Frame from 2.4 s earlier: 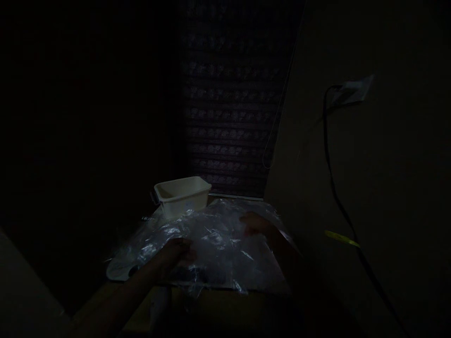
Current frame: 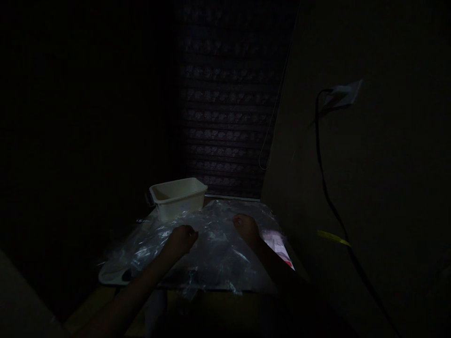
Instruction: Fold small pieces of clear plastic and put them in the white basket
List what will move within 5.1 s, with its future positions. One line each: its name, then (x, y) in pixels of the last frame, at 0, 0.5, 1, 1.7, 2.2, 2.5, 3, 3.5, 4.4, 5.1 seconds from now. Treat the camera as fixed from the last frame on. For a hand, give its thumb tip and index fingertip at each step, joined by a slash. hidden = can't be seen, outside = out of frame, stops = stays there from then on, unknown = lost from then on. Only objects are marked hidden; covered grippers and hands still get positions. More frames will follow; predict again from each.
small clear plastic piece: (217, 240) (229, 236) (230, 237) (229, 237) (221, 240) (219, 242) (217, 240) (225, 240) (229, 240) (230, 241)
left hand: (201, 235)/(198, 241) (228, 226)/(229, 221) (225, 227)/(226, 227) (219, 230)/(220, 230) (202, 226)/(198, 236) (205, 229)/(204, 238) (206, 228)/(201, 221) (214, 235)/(220, 224) (225, 238)/(222, 240) (225, 239)/(222, 241)
right hand: (235, 222)/(231, 221) (232, 222)/(228, 223) (236, 224)/(232, 224) (241, 230)/(236, 226) (237, 223)/(240, 228) (233, 224)/(234, 225) (231, 225)/(231, 224) (232, 227)/(233, 221) (233, 222)/(233, 225) (233, 224)/(240, 232)

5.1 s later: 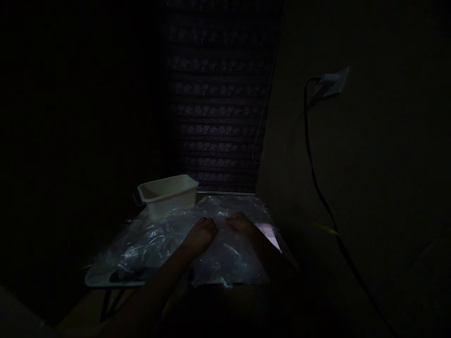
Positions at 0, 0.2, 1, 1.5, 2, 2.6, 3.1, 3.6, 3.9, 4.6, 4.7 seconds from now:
small clear plastic piece: (221, 237) (221, 237) (217, 239) (214, 242) stops
left hand: (216, 235)/(214, 236) (214, 235)/(212, 236) (189, 244)/(201, 232) (193, 239)/(201, 233) (197, 236)/(201, 236) (196, 233)/(197, 238) (198, 228)/(197, 236) (202, 232)/(204, 232) (201, 236)/(203, 235) (199, 242)/(202, 233) (199, 241)/(202, 233)
right hand: (225, 219)/(231, 227) (225, 219)/(232, 227) (236, 231)/(234, 222) (229, 234)/(227, 226) (226, 230)/(223, 229) (228, 224)/(230, 235) (227, 225)/(231, 234) (226, 232)/(224, 225) (226, 235)/(223, 225) (224, 230)/(221, 227) (225, 230)/(221, 226)

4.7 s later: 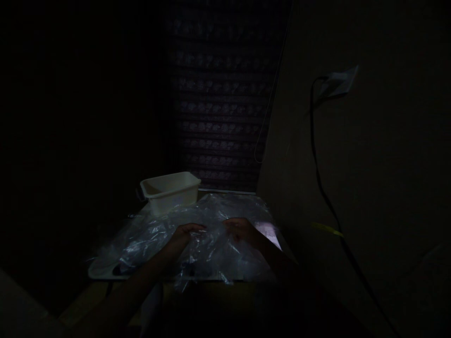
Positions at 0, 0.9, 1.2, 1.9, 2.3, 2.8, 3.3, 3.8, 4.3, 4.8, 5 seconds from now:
small clear plastic piece: (214, 237) (212, 236) (212, 234) (212, 234) (212, 232) (211, 230) stops
left hand: (201, 238)/(204, 230) (201, 233)/(203, 227) (199, 226)/(200, 233) (197, 225)/(197, 233) (198, 227)/(192, 234) (197, 227)/(195, 228) (201, 224)/(200, 228) (197, 225)/(199, 229) (194, 226)/(193, 227) (197, 228)/(192, 228) (197, 229)/(191, 227)
right hand: (226, 227)/(222, 224) (226, 228)/(223, 231) (226, 223)/(227, 233) (227, 222)/(226, 230) (227, 222)/(229, 229) (225, 220)/(224, 223) (225, 220)/(223, 226) (226, 220)/(225, 225) (228, 220)/(227, 225) (230, 221)/(230, 225) (230, 222)/(232, 227)

